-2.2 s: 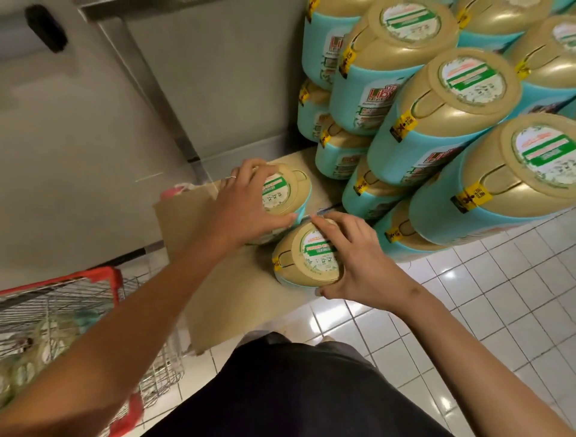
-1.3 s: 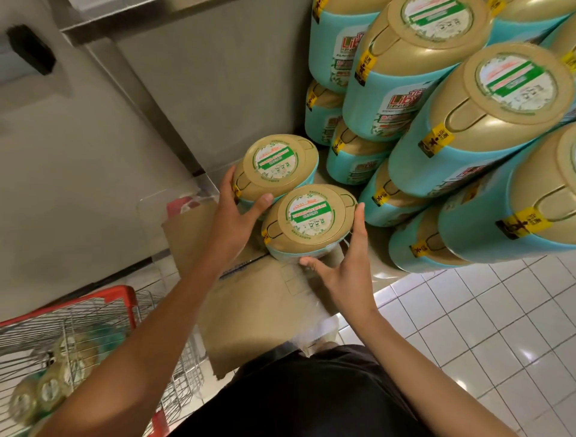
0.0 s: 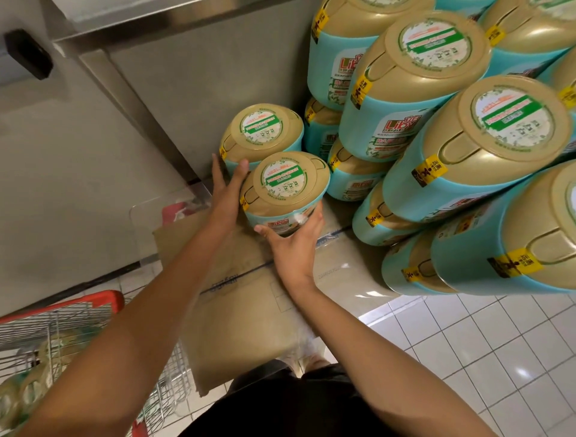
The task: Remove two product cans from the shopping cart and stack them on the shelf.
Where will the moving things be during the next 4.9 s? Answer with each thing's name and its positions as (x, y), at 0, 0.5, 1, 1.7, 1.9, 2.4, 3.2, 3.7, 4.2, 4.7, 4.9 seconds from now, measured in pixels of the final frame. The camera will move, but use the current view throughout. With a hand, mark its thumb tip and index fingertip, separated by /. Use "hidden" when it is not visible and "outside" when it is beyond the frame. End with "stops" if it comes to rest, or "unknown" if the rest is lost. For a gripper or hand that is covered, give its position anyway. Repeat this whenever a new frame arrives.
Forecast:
left hand: (251, 161)/(221, 152) (235, 164)/(243, 160) (235, 165)/(230, 155) (220, 241)/(236, 239) (233, 289)/(253, 281) outside outside outside outside outside outside
right hand: (252, 229)/(313, 195) (253, 226)/(313, 196) (252, 226)/(313, 196) (303, 264)/(309, 255) (326, 308)/(322, 303) outside outside outside outside outside outside

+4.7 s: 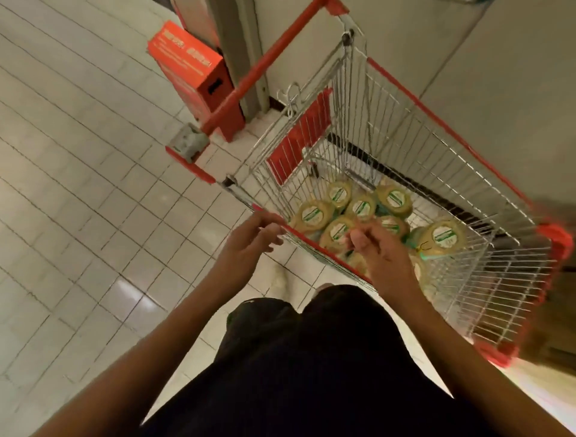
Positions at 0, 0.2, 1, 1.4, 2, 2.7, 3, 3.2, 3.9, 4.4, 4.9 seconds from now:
teal detergent bottle with gold cap: (311, 217) (311, 217) (323, 211) (317, 215) (315, 196) (366, 165) (429, 213) (494, 294) outside outside outside
teal detergent bottle with gold cap: (338, 234) (338, 234) (345, 226) (344, 231) (350, 216) (406, 203) (460, 280) (514, 373) outside outside outside
left hand: (273, 225)/(283, 224) (319, 200)/(319, 205) (326, 226)/(311, 196) (324, 234)/(309, 198) (323, 213)/(311, 178) (358, 194)/(367, 136) (405, 245)/(449, 175) (463, 329)/(526, 255) outside outside outside
right hand: (355, 230)/(347, 238) (360, 219)/(361, 221) (329, 220)/(364, 229) (328, 224)/(362, 232) (327, 210)/(371, 214) (378, 206)/(448, 203) (426, 277)/(523, 294) (480, 369)/outside outside outside outside

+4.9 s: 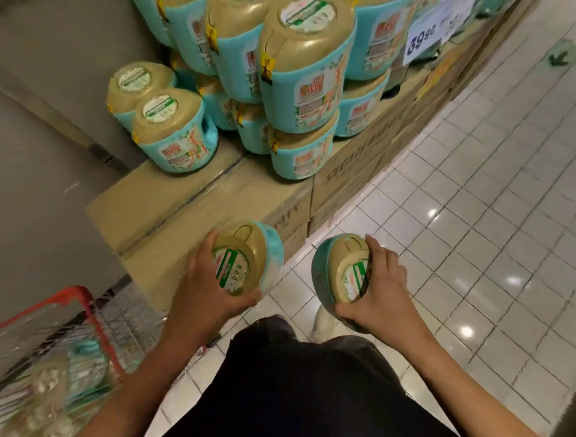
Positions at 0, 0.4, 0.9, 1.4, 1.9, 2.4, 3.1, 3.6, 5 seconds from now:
teal detergent bottle with gold cap: (248, 259) (215, 226) (196, 183) (191, 171) (202, 154) stops
teal detergent bottle with gold cap: (344, 275) (278, 221) (219, 170) (198, 165) (190, 149) (189, 144) (194, 155) (207, 167) (258, 327)
left hand: (262, 296)/(216, 227) (241, 253)/(184, 202) (219, 205)/(170, 160) (174, 175)/(178, 184) (179, 149)/(184, 156) (183, 148)/(187, 154) (158, 149)/(180, 156) (186, 186)/(201, 188) outside
right hand: (329, 309)/(366, 236) (277, 254)/(301, 182) (225, 210)/(273, 152) (242, 189)/(258, 199) (234, 177)/(238, 187) (237, 170)/(242, 181) (241, 172)/(241, 178) (242, 171)/(241, 176) outside

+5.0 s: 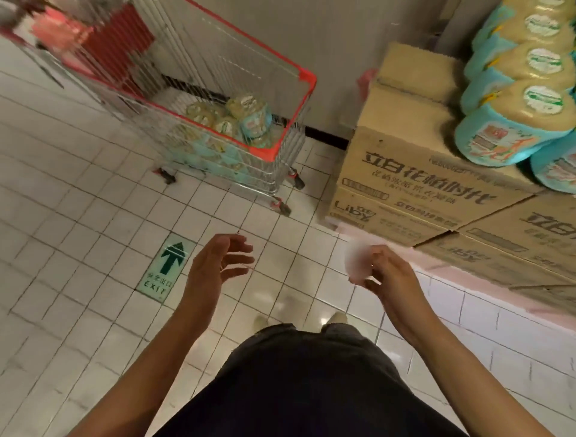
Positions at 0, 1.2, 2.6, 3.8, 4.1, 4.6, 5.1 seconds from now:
teal detergent bottle with gold cap: hidden (203, 133) (203, 133) (200, 110) (180, 71) (164, 44) (191, 98)
teal detergent bottle with gold cap: hidden (227, 138) (227, 138) (222, 123) (204, 92) (187, 76) (196, 148)
left hand: (222, 237)/(244, 242) outside (180, 88)/(179, 90) (189, 114)/(199, 88) (165, 71)/(177, 46) (144, 48)/(169, 13) (166, 105)/(206, 63)
right hand: (367, 253)/(356, 256) (73, 113)/(64, 119) (190, 98)/(205, 100) (198, 115)/(230, 111) (181, 84)/(218, 85) (155, 54)/(199, 70) (167, 123)/(209, 151)

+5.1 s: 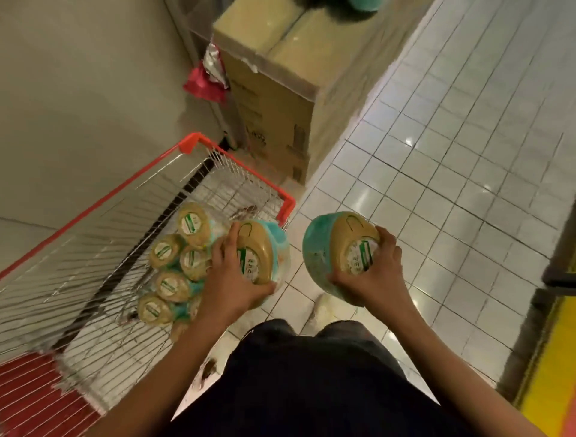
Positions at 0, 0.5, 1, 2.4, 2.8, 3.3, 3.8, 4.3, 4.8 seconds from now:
teal detergent bottle with gold cap: (261, 255) (350, 180) (381, 43) outside outside outside outside outside outside
teal detergent bottle with gold cap: (340, 253) (435, 191) (442, 54) outside outside outside outside stops
left hand: (277, 285)/(234, 217) (362, 206)/(337, 136) (394, 71)/outside outside outside outside outside outside (408, 51)/(391, 72)
right hand: (328, 276)/(374, 226) (434, 200)/(472, 169) (447, 47)/(477, 20) outside outside outside outside outside outside/(432, 9)

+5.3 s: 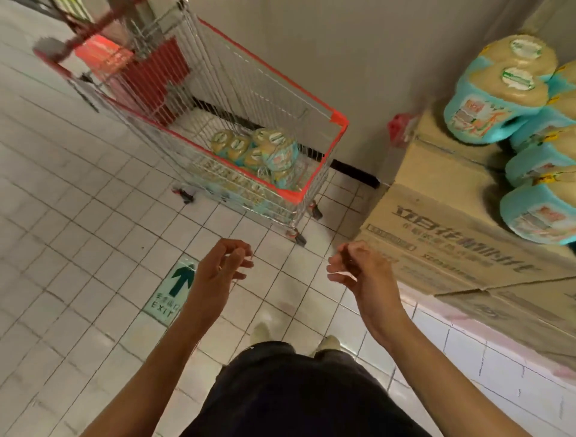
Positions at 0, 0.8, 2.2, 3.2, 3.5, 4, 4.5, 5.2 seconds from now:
teal detergent bottle with gold cap: (221, 143) (221, 143) (221, 143) (224, 138) (223, 143) (222, 136) (208, 102) (193, 74)
teal detergent bottle with gold cap: (280, 150) (280, 150) (280, 150) (269, 126) (279, 142) (279, 141) (253, 102) (210, 88)
left hand: (238, 252)/(248, 252) (82, 207)/(102, 209) (194, 95)/(194, 93) (233, 135)/(214, 133) (231, 139)/(215, 135) (231, 134)/(211, 129) (217, 98)/(199, 93) (182, 80)/(193, 57)
right hand: (351, 247)/(336, 251) (207, 203)/(195, 209) (238, 103)/(251, 109) (227, 135)/(252, 132) (260, 144)/(288, 144) (260, 139)/(287, 145) (232, 103)/(262, 100) (180, 86)/(217, 85)

